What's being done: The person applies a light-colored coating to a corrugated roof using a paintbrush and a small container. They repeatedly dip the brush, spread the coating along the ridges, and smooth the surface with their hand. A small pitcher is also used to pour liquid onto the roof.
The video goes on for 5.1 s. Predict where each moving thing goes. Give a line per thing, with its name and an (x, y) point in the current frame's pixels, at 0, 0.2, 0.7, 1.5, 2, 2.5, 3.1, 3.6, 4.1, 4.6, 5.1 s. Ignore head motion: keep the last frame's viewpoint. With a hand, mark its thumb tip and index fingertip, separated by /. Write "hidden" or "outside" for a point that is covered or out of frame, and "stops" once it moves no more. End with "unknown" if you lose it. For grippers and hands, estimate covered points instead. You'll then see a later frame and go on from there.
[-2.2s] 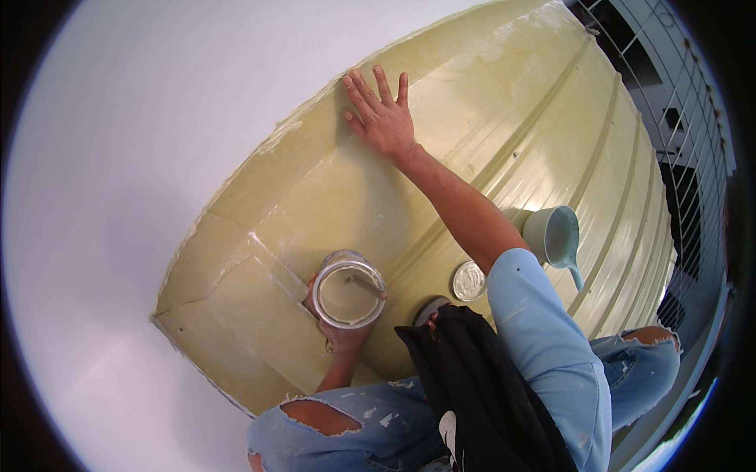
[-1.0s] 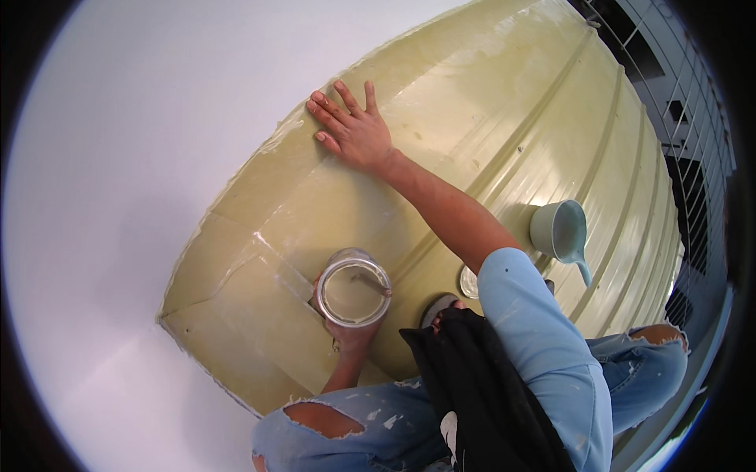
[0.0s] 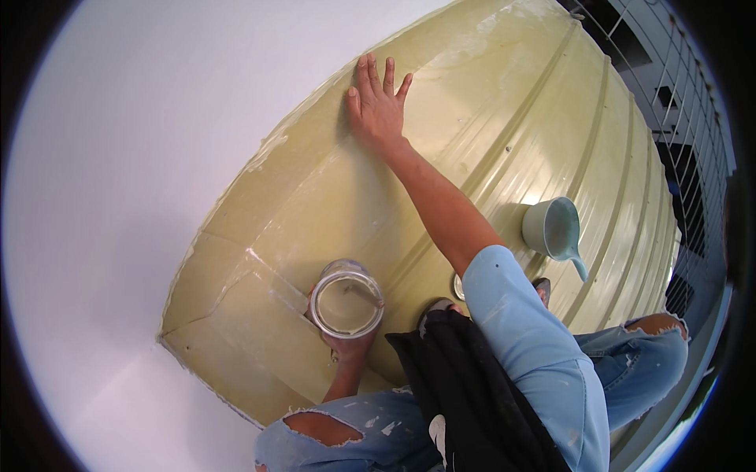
left hand: (372, 311)/(325, 296) (371, 311)/(330, 296) (371, 312)/(337, 299) (367, 313)/(339, 302) (368, 309)/(341, 298) (366, 310)/(343, 299) (363, 311)/(328, 298) (364, 309)/(335, 294) stops
right hand: (351, 91)/(364, 58) (352, 84)/(373, 52) (317, 106)/(340, 71) unknown

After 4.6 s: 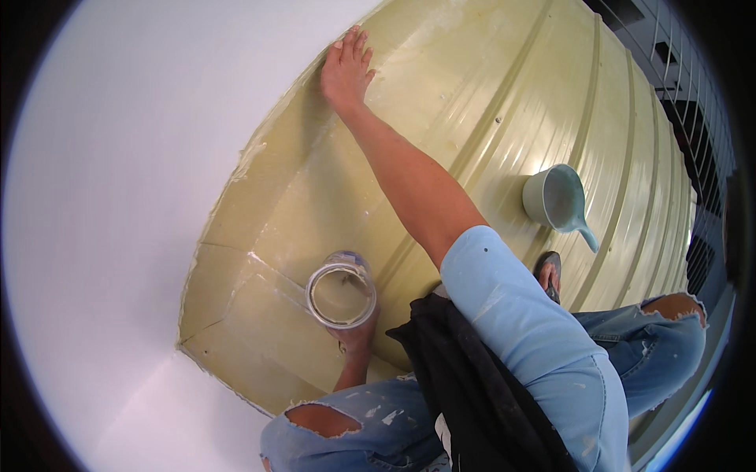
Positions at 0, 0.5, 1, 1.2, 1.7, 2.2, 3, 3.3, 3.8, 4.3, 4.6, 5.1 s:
open paint can with a stick in it: (341, 291) (349, 286) (347, 275) (345, 276) (346, 273) (342, 273) (334, 275) (335, 272) (342, 270) (355, 270) stops
left hand: (374, 297)/(343, 287) (376, 292)/(340, 285) (372, 281)/(331, 276) (370, 280)/(327, 276) (375, 282)/(324, 278) (376, 281)/(322, 277) (363, 281)/(313, 279) (364, 279)/(311, 278) (368, 279)/(312, 278) (378, 280)/(318, 278) (383, 280)/(321, 275) (385, 280)/(322, 274)
right hand: (335, 45)/(356, 30) (395, 127)/(391, 117) (544, 184)/(549, 182) (538, 182)/(540, 179) (541, 176)/(545, 177) (536, 181)/(538, 177) (535, 184)/(536, 182) (533, 181)/(533, 174) (540, 173)/(548, 183) (572, 173)/(572, 181) (578, 157)/(570, 165) (279, 163)/(299, 118)

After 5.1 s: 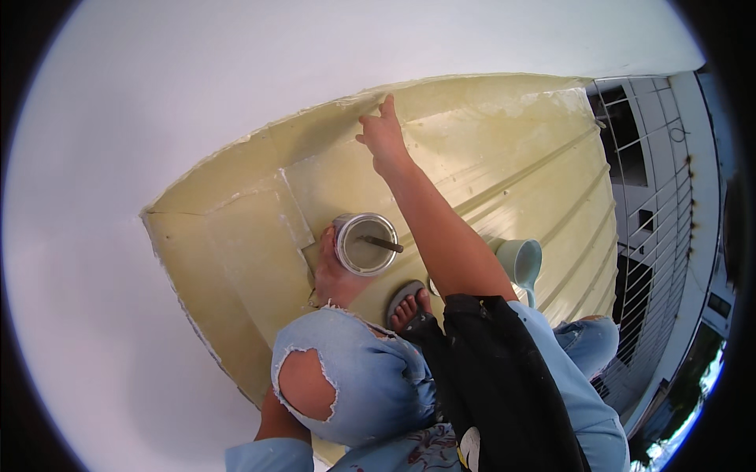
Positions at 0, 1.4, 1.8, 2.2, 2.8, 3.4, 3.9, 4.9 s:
open paint can with a stick in it: (365, 244) (367, 242) (374, 231) (349, 255) (362, 244) (369, 240) (367, 244) (339, 241)
left hand: (380, 261)/(333, 228) (377, 265)/(343, 229) (382, 265)/(344, 225) (381, 262)/(341, 224) (386, 265)/(333, 228) (386, 265)/(342, 220) (381, 261)/(340, 225) (348, 258)/(308, 234)
right hand: (366, 119)/(393, 101) (268, 179)/(282, 136) (257, 157)/(254, 157) (279, 132)/(257, 142) (317, 115)/(285, 130) (257, 166)/(250, 168) (404, 142)/(400, 143) (529, 255)/(528, 251)

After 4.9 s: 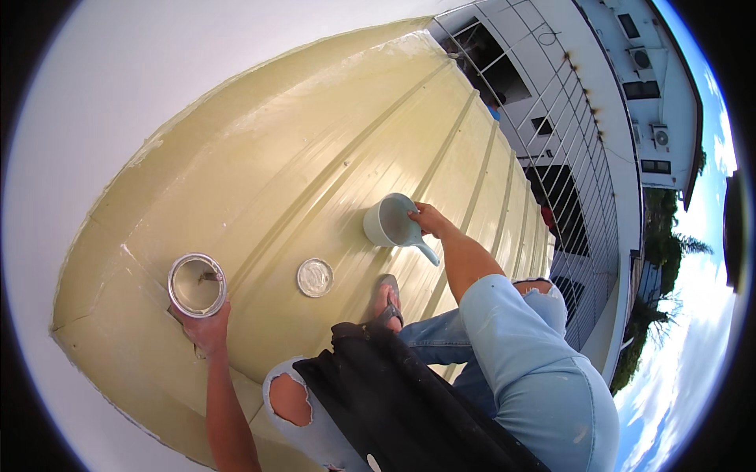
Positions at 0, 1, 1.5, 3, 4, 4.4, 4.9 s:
pale blue plastic dipper: (393, 221) (346, 230) (339, 231) stops
left hand: (217, 297)/(172, 291) (228, 286)/(169, 274) (231, 328)/(195, 327) (227, 326)/(187, 324) (231, 325)/(189, 323) stops
right hand: (405, 211)/(405, 207) (365, 200)/(363, 195) (385, 178)/(391, 173) (351, 201)/(354, 203) (306, 191)/(309, 182) (113, 303)/(86, 306) (93, 318)/(73, 322)

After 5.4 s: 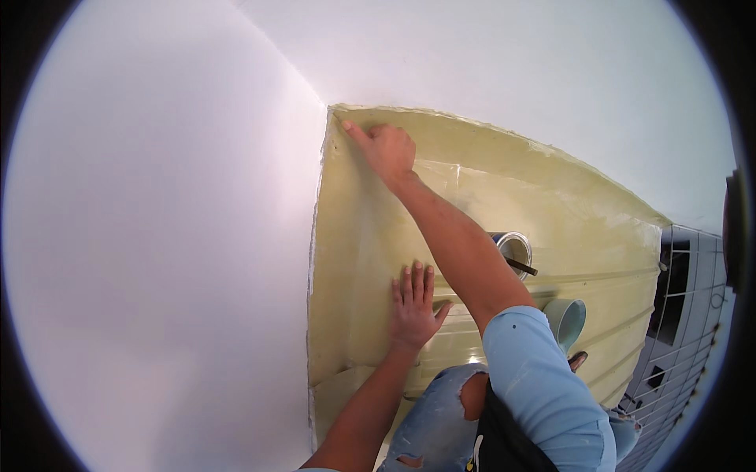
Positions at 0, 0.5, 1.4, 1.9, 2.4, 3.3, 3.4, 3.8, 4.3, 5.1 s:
left hand: (449, 304)/(428, 268) (446, 308)/(425, 275) (448, 306)/(427, 271) (404, 300)/(418, 273) (447, 307)/(430, 273) (434, 313)/(423, 289) (435, 315)/(424, 291) (434, 314)/(428, 292) (445, 314)/(431, 284) (443, 305)/(422, 270)
right hand: (343, 125)/(378, 155) (348, 114)/(379, 148) (394, 118)/(398, 150) (336, 118)/(354, 117) (323, 109)/(344, 111) (323, 132)/(325, 119) (329, 142)/(329, 124) (337, 149)/(330, 122) (352, 152)/(341, 130) (546, 232)/(554, 244)

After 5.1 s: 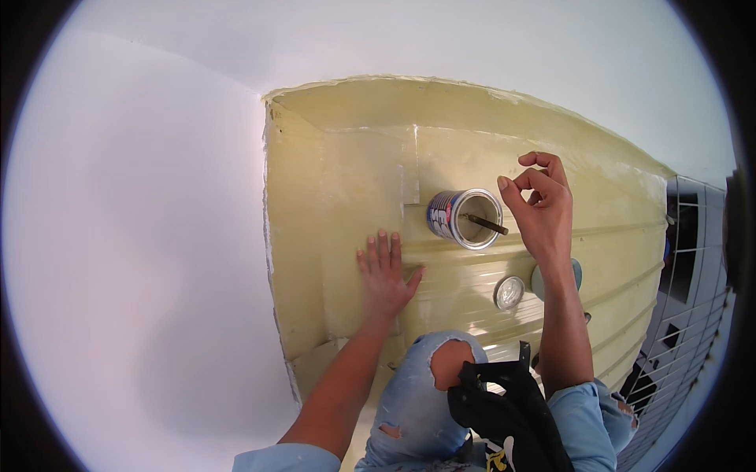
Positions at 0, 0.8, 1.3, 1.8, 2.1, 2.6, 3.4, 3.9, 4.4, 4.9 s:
right hand: (505, 184)/(518, 197) (547, 273)/(549, 271) (553, 276)/(552, 278) (569, 287)/(566, 301) (587, 256)/(584, 268) (332, 116)/(373, 138) (328, 92)/(357, 121) (278, 99)/(317, 122) (311, 88)/(341, 119) (343, 83)/(361, 118)

